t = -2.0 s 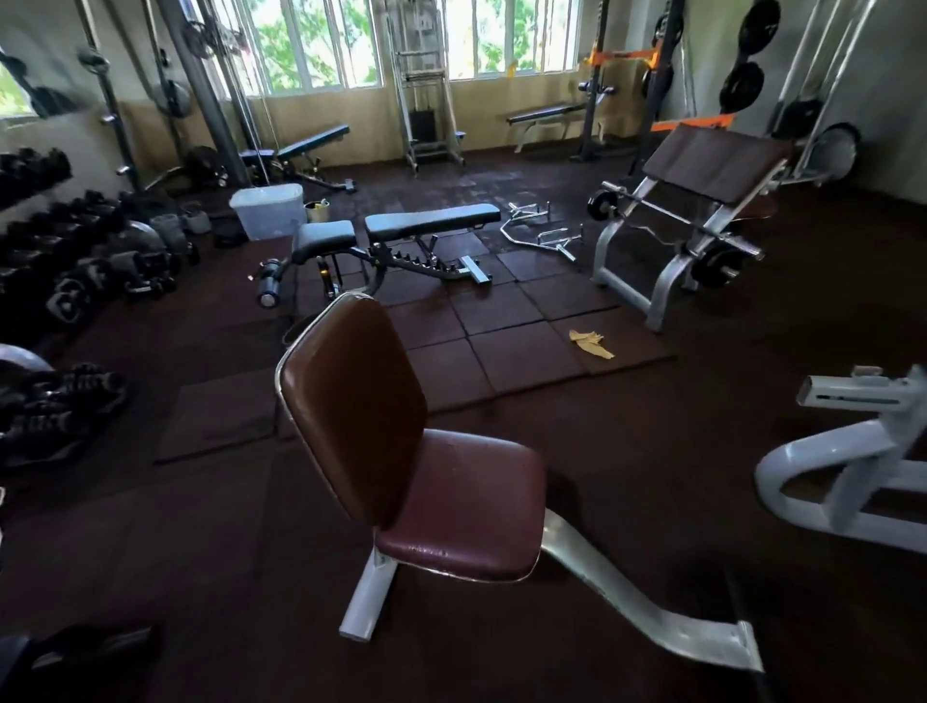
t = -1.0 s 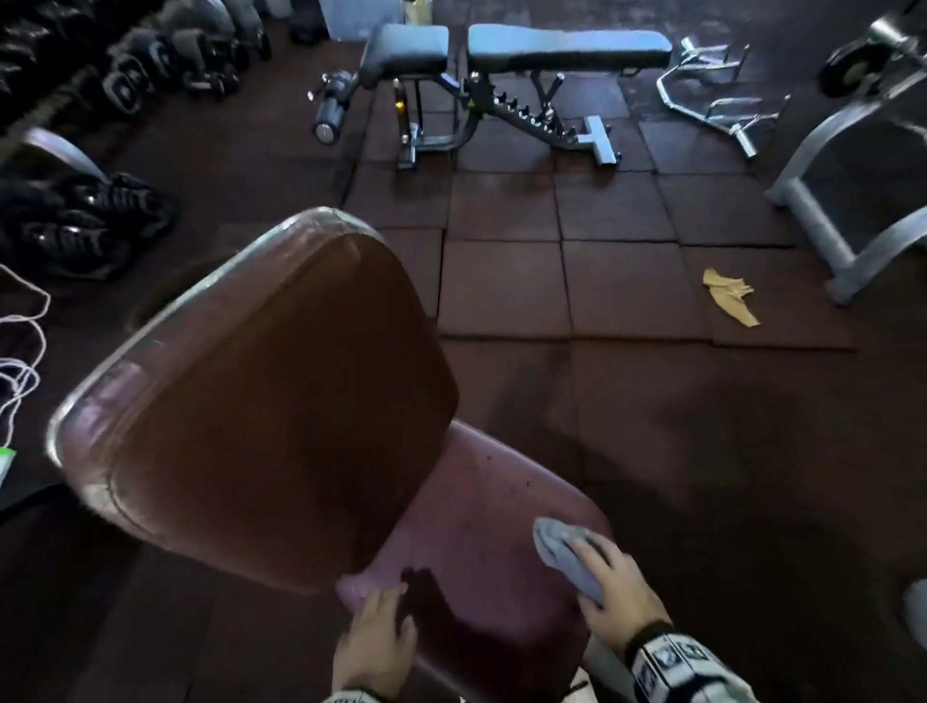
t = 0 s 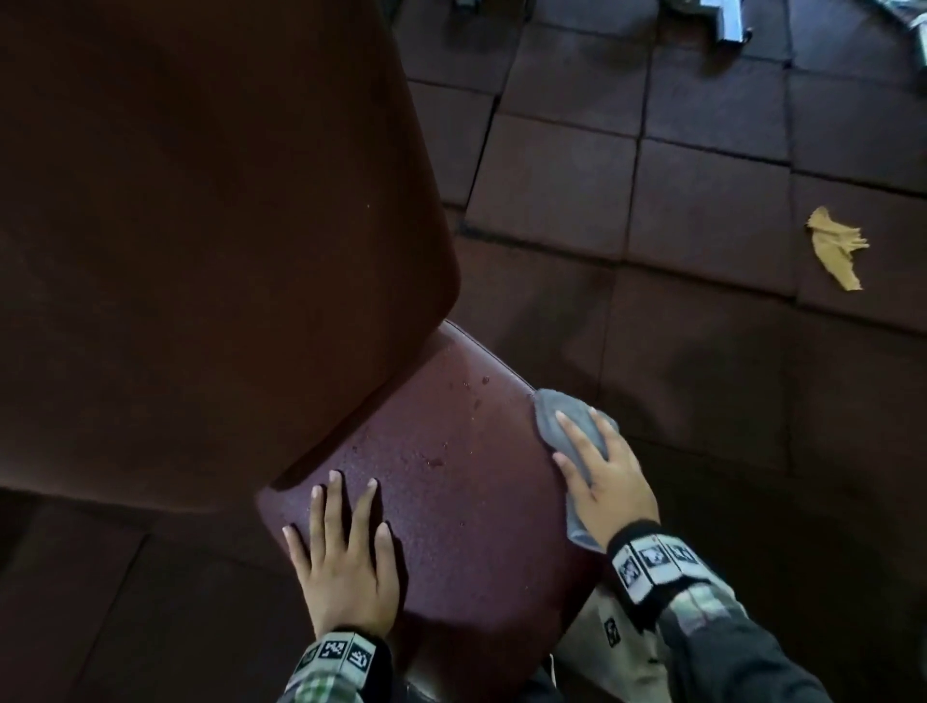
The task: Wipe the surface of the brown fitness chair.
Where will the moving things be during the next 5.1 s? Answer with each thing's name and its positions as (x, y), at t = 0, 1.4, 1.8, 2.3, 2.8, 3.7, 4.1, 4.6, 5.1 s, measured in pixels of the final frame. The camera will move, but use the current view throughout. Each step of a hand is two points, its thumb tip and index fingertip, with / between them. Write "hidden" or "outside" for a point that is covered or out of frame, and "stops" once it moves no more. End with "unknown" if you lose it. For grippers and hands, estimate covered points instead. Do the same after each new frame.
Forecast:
grey cleaning cloth: (574, 457) (568, 448) (583, 482) (489, 429) (503, 399) (493, 461) (486, 370) (446, 424) (450, 394)
left hand: (382, 529)/(368, 481) (386, 528)/(370, 480) (339, 487)/(305, 465) stops
right hand: (561, 455)/(560, 415) (548, 450)/(551, 405) (570, 462)/(584, 425) (481, 461)/(451, 435) (478, 396)/(467, 357) (495, 497)/(448, 471) (458, 366)/(450, 343) (461, 468)/(404, 446) (431, 419)/(394, 383)

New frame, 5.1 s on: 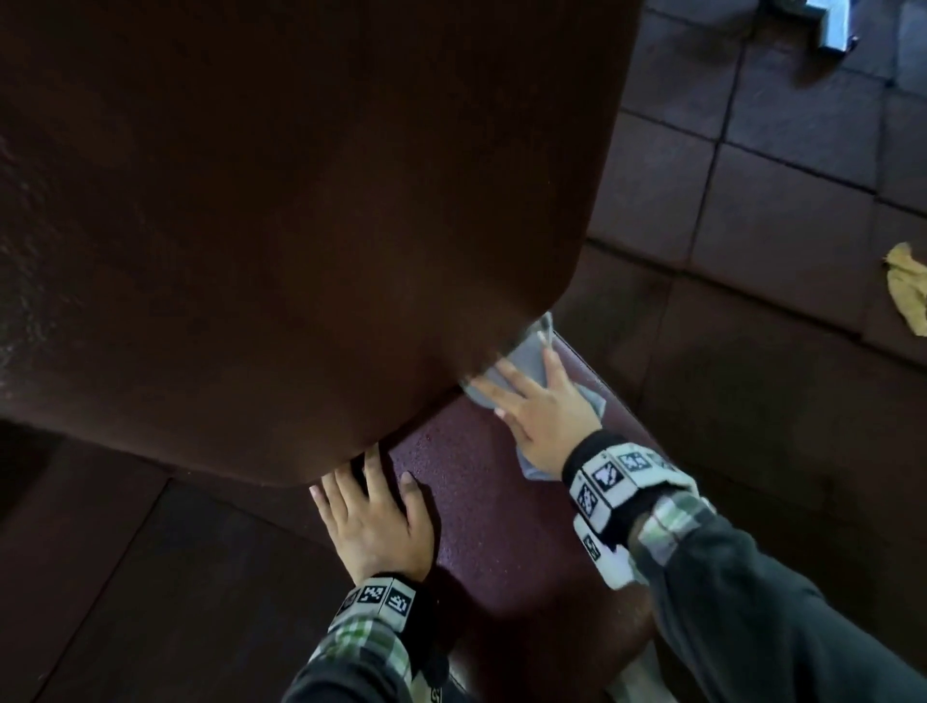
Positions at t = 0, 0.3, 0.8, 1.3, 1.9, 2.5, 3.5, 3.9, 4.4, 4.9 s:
grey cleaning cloth: (533, 394) (566, 415) (544, 432) (540, 422) (576, 445) (595, 463) (531, 581) (602, 583) (569, 629) (541, 631)
left hand: (403, 474)/(369, 446) (403, 474)/(369, 446) (404, 475)/(369, 445) (402, 475)/(369, 445) (401, 475)/(368, 443) (403, 475)/(370, 443) (404, 525)/(373, 472) stops
right hand: (509, 417)/(474, 373) (569, 450)/(521, 417) (545, 473)/(498, 442) (516, 458)/(489, 418) (558, 476)/(520, 444) (585, 498)/(540, 468) (529, 649)/(480, 630) (631, 648)/(568, 629) (579, 639)/(549, 596) outside/(503, 697)

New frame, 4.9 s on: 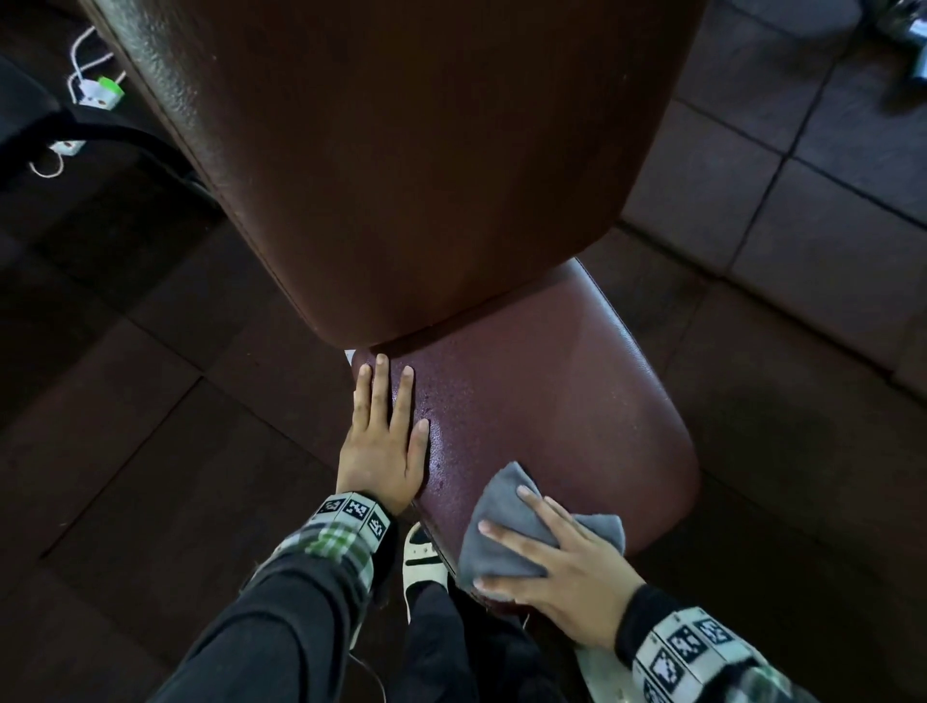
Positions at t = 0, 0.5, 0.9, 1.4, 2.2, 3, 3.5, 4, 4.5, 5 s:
grey cleaning cloth: (526, 533) (520, 476) (522, 453) (527, 498) (517, 442) (473, 399) (428, 443) (525, 389) (541, 378) (594, 320)
left hand: (420, 420)/(402, 371) (459, 489)/(452, 446) (560, 463)/(524, 392) (580, 519)/(540, 445) (547, 437)/(536, 388) (497, 388)/(487, 346) (446, 429)/(413, 386) (554, 377)/(546, 332) (441, 388)/(428, 352) (446, 390)/(429, 350)
right hand: (533, 603)/(481, 579) (509, 502)/(468, 453) (614, 447)/(614, 402) (613, 450)/(618, 400) (600, 456)/(612, 404) (598, 455)/(611, 404) (600, 456)/(612, 405) (588, 447)/(607, 405) (512, 402)/(500, 362) (568, 273)/(571, 258)

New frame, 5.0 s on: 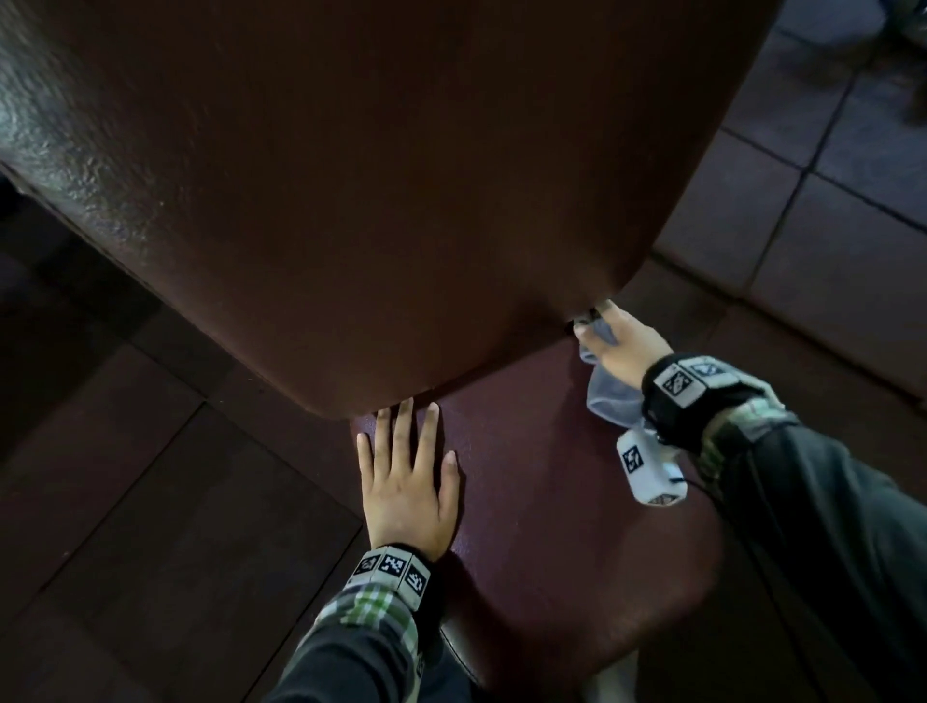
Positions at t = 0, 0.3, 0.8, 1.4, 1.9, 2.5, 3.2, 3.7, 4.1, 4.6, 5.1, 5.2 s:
grey cleaning cloth: (607, 374) (665, 431) (645, 403) (690, 483) (677, 611) (580, 685) outside (513, 637) (529, 600) (460, 637) (431, 578) (437, 585)
left hand: (449, 453)/(431, 407) (447, 453)/(427, 405) (446, 454)/(426, 406) (448, 457)/(447, 407) (455, 460)/(451, 412) (448, 468)/(445, 415) (434, 486)/(436, 432) (440, 566)/(439, 500) (570, 649)/(539, 562) (489, 613)/(419, 574) (457, 554)/(391, 515) (459, 563)/(398, 519)
right hand: (579, 325)/(583, 305) (641, 411)/(639, 360) (621, 377)/(615, 331) (670, 451)/(671, 411) (678, 579)/(721, 550) (578, 641)/(640, 635) (559, 690)/(613, 666) (502, 666)/(533, 590) (626, 587)/(627, 525) (555, 593)/(616, 517) stops

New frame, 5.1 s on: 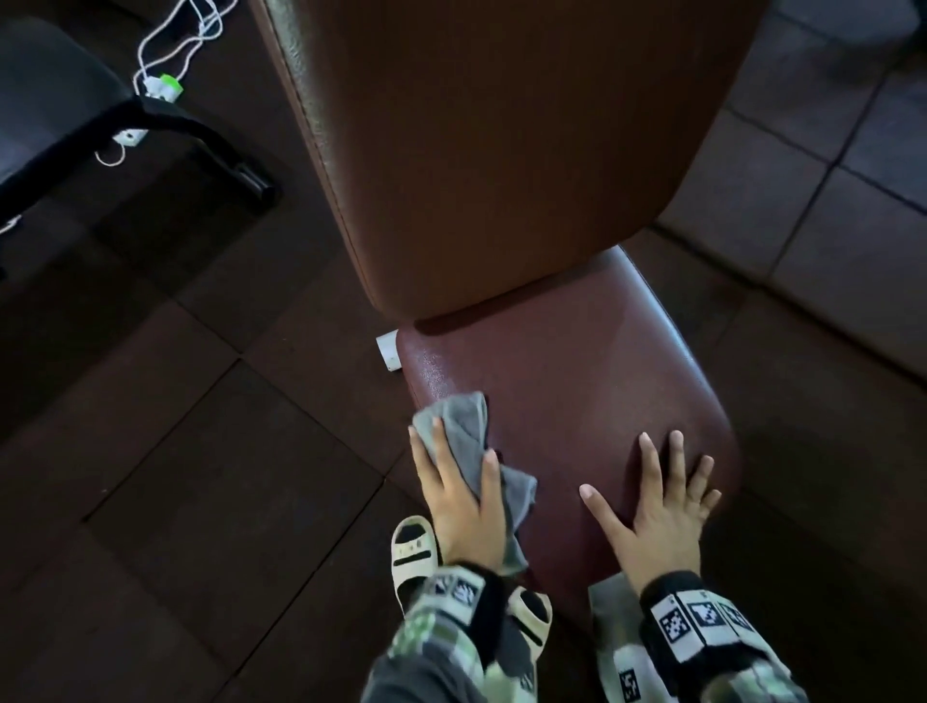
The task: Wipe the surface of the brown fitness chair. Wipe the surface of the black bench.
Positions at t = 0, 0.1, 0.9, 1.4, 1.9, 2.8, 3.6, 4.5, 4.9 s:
grey cleaning cloth: (471, 470) (477, 474) (444, 366) (409, 391) hidden hidden hidden hidden outside
left hand: (496, 450)/(435, 414) (498, 456)/(442, 417) (458, 314)/(434, 323) (417, 385)/(397, 340) unknown

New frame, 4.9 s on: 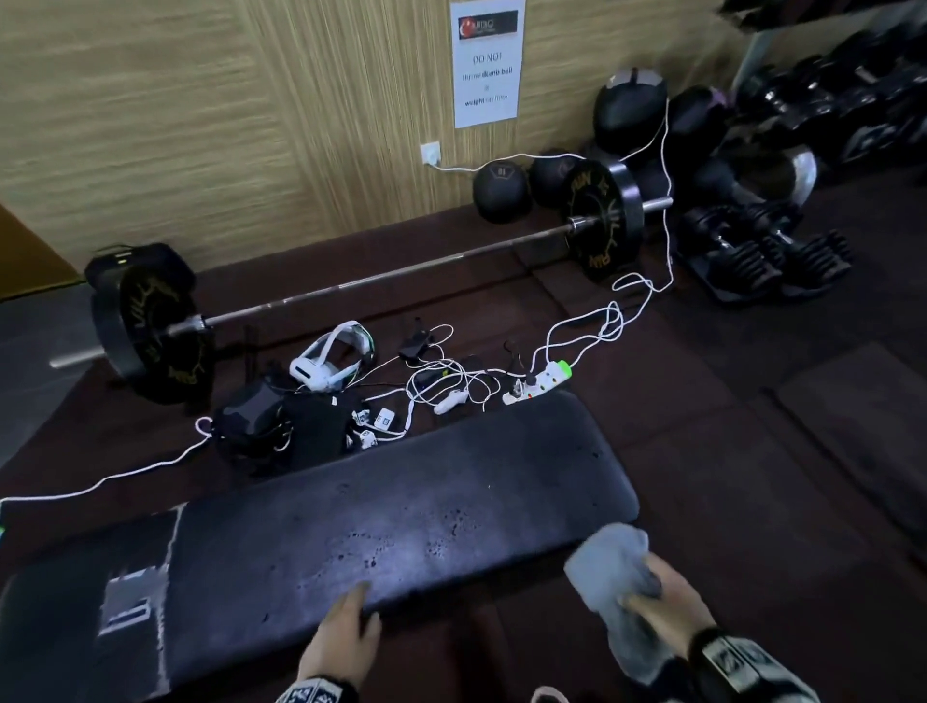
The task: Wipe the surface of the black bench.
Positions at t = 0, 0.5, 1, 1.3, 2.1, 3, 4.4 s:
grey cleaning cloth: (620, 591) (577, 506) (591, 519) (582, 505) (584, 496) (606, 495) (576, 461)
left hand: (376, 615)/(364, 577) (417, 556)/(417, 532) (424, 553)/(419, 524) stops
right hand: (622, 605)/(629, 572) (581, 506)/(596, 494) (567, 532)/(567, 504) (558, 507)/(552, 482) (558, 497)/(553, 470) (582, 489)/(580, 466) (555, 458)/(544, 439)

